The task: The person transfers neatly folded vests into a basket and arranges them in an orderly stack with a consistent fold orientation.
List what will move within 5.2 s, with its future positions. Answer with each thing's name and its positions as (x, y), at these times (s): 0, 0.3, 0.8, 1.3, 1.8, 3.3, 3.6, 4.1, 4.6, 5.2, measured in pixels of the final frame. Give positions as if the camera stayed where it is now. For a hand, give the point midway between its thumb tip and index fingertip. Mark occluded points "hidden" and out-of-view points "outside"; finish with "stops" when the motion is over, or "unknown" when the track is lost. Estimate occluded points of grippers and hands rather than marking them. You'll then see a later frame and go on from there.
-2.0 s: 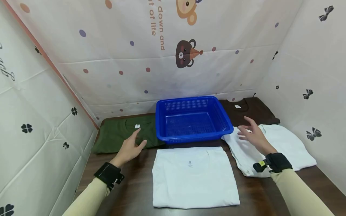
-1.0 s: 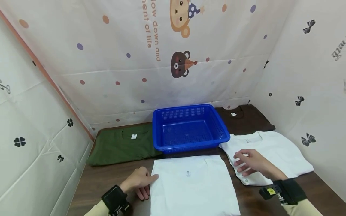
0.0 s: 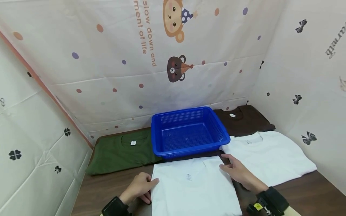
folded white shirt: (195, 189) (195, 187) (193, 187) (192, 187) (192, 188) (204, 184) (203, 177) (199, 164) (198, 150) (195, 137)
left hand: (156, 187) (158, 183) (156, 175) (157, 173) (167, 176) (190, 164) (195, 149) (180, 132) (170, 125) (163, 125)
right hand: (222, 162) (220, 161) (219, 160) (214, 165) (212, 164) (226, 173) (227, 173) (234, 164) (237, 144) (223, 117)

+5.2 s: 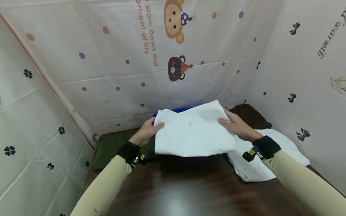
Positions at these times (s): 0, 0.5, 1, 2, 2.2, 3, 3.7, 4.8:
folded white shirt: (194, 132) (190, 128) (189, 124) (188, 124) (188, 125) (187, 125) (185, 127) (183, 128)
left hand: (163, 121) (161, 122) (161, 119) (164, 125) (164, 125) (164, 124) (163, 128) (162, 131)
right hand: (220, 114) (212, 108) (209, 103) (206, 104) (205, 105) (203, 108) (204, 110) (204, 114)

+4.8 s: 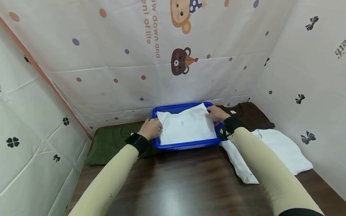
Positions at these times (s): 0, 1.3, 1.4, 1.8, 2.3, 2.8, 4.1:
left hand: (163, 129) (154, 122) (153, 122) (149, 123) (145, 125) (143, 129) (142, 137)
right hand: (208, 112) (211, 107) (212, 106) (222, 106) (248, 116) (267, 125) (274, 142)

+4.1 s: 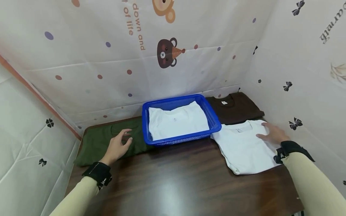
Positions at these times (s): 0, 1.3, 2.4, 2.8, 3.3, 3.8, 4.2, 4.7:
folded white shirt: (250, 146) (249, 154) (221, 167) (211, 169) (199, 170) (191, 171) (186, 172) (185, 174)
left hand: (131, 135) (140, 146) (143, 161) (144, 160) (147, 165) (151, 169) (149, 170) (151, 172)
right hand: (264, 131) (270, 131) (249, 148) (238, 151) (226, 150) (217, 151) (214, 150) (212, 151)

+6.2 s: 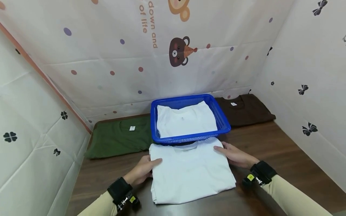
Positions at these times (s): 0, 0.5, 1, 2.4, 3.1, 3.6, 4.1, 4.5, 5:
folded white shirt: (191, 170) (191, 171) (195, 172) (193, 142) (195, 131) (188, 127) (189, 123) (193, 119) (194, 115)
left hand: (163, 161) (164, 160) (174, 156) (184, 117) (164, 116) (153, 116) (157, 127) (161, 121) (161, 118)
right hand: (216, 147) (214, 153) (216, 153) (222, 155) (229, 127) (218, 110) (213, 102) (217, 97) (219, 95)

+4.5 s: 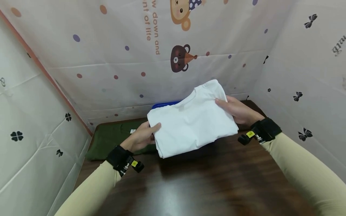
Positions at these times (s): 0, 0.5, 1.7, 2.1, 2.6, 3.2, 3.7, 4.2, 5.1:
folded white shirt: (193, 121) (194, 118) (191, 113) (190, 112) (190, 115) (189, 118) (188, 119) (188, 120) (187, 122)
left hand: (162, 124) (162, 120) (158, 106) (163, 111) (164, 114) (164, 119) (164, 120) (164, 123) (154, 117)
right hand: (215, 101) (218, 99) (213, 95) (211, 94) (208, 94) (207, 96) (206, 101) (202, 101) (207, 106)

